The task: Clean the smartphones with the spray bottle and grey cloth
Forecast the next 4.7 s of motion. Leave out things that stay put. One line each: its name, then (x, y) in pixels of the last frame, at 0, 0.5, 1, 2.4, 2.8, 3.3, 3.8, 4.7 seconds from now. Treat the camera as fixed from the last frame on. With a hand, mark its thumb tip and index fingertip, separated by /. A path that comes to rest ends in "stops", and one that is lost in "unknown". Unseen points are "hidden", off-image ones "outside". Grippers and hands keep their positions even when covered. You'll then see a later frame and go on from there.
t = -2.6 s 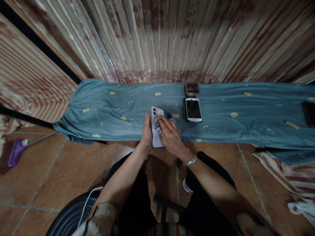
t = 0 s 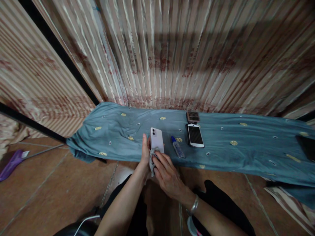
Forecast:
pale lavender smartphone: (157, 145) (158, 147) (161, 155) (151, 149) (147, 147) (152, 147) (154, 147) (156, 152)
small grey cloth: (153, 161) (154, 155) (159, 138) (156, 149) (155, 164) (152, 163) (147, 165) (154, 150)
left hand: (146, 132)/(159, 134) (148, 135)/(159, 136) (158, 140)/(163, 138) (145, 134)/(153, 136) (140, 134)/(150, 134) (144, 135)/(154, 134) (143, 133)/(157, 136) (148, 136)/(160, 137)
right hand: (157, 168)/(150, 156) (159, 159)/(152, 148) (163, 147)/(159, 134) (158, 154)/(154, 150) (156, 166)/(152, 160) (155, 169)/(151, 162) (149, 168)/(145, 159) (158, 154)/(153, 146)

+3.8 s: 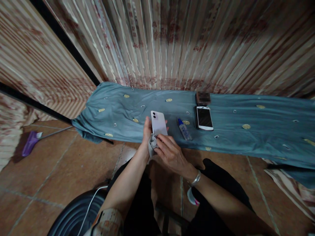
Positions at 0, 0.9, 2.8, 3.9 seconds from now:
small grey cloth: (153, 146) (160, 131) (166, 131) (158, 142)
right hand: (156, 149)/(151, 140) (164, 135)/(158, 127) (168, 129)/(163, 126) (163, 148)/(155, 139)

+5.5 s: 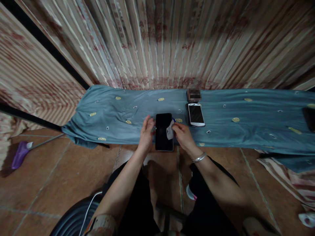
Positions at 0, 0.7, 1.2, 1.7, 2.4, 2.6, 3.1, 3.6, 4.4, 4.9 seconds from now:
pale lavender smartphone: (164, 132) (163, 132) (164, 134) (168, 137) (164, 134) (161, 130) (155, 124) (152, 126) (151, 126) (159, 126)
small grey cloth: (170, 130) (169, 129) (169, 124) (168, 122) (159, 126) (156, 131) (151, 139) (150, 138) (166, 134) (166, 130)
left hand: (152, 121)/(150, 116) (154, 125)/(171, 123) (155, 126)/(169, 124) (161, 129)/(170, 125) (156, 129)/(159, 121) (156, 127)/(163, 121) (144, 123)/(167, 124) (142, 123)/(164, 123) (142, 121)/(157, 117) (149, 120)/(166, 119)
right hand: (171, 125)/(171, 130) (170, 125)/(167, 125) (171, 126)/(167, 118) (172, 125)/(165, 116) (164, 134)/(157, 123) (162, 138)/(153, 127) (157, 145)/(147, 136) (156, 146)/(148, 141) (170, 135)/(162, 130) (171, 134)/(163, 130)

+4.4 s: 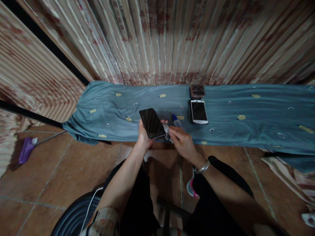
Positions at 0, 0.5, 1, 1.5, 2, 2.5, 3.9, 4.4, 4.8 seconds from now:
pale lavender smartphone: (152, 124) (159, 123) (165, 127) (169, 132) (170, 136) (166, 135) (167, 130) (163, 127) (161, 126)
small grey cloth: (167, 132) (167, 128) (170, 122) (175, 117) (169, 116) (165, 120) (174, 122) (170, 127) (169, 130)
left hand: (142, 118)/(158, 114) (150, 117)/(167, 116) (158, 119)/(169, 115) (163, 124)/(173, 123) (165, 126)/(174, 125) (164, 128)/(168, 127) (164, 123)/(173, 125) (158, 115)/(168, 117) (155, 115)/(167, 117)
right hand: (171, 133)/(163, 128) (172, 132)/(164, 127) (173, 125)/(167, 119) (178, 121)/(172, 113) (174, 123)/(167, 113) (170, 128)/(162, 120) (176, 119)/(172, 114) (171, 122)/(166, 118) (169, 126)/(165, 121)

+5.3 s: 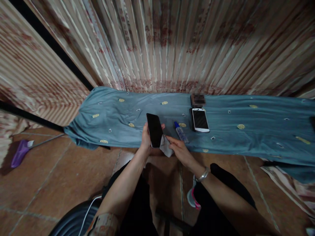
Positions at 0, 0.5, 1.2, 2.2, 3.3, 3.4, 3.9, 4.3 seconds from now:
pale lavender smartphone: (155, 130) (148, 132) (150, 132) (159, 135) (168, 138) (169, 138) (168, 137) (165, 140)
small grey cloth: (166, 147) (154, 153) (151, 155) (157, 122) (167, 130) (169, 128) (168, 125) (164, 123)
left hand: (147, 121)/(160, 121) (141, 124)/(148, 126) (149, 125)/(150, 128) (154, 123)/(163, 120) (158, 124)/(170, 122) (158, 123)/(171, 122) (160, 124)/(172, 123) (159, 125)/(168, 122)
right hand: (166, 143)/(159, 138) (157, 150)/(152, 144) (152, 151)/(151, 145) (158, 126)/(155, 118) (173, 127)/(169, 125) (175, 126)/(170, 124) (169, 128)/(169, 119) (169, 131)/(160, 120)

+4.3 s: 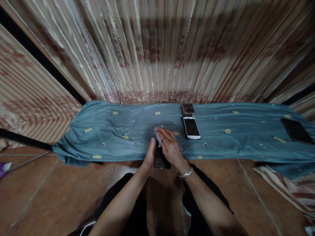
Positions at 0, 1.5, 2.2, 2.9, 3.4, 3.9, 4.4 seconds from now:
pale lavender smartphone: (161, 151) (147, 135) (151, 138) (161, 145) (163, 147) stops
small grey cloth: (158, 134) (156, 149) (159, 149) (168, 137) (169, 137) (165, 137) (171, 136)
left hand: (154, 136)/(162, 133) (136, 129)/(150, 125) (143, 131)/(156, 129) (156, 137)/(165, 135) (158, 138)/(168, 137) (161, 139)/(167, 138) (161, 138)/(169, 141)
right hand: (164, 141)/(155, 131) (160, 154)/(152, 145) (164, 148)/(155, 142) (172, 139)/(165, 129) (174, 138)/(167, 129) (170, 138)/(162, 130) (175, 138)/(168, 128)

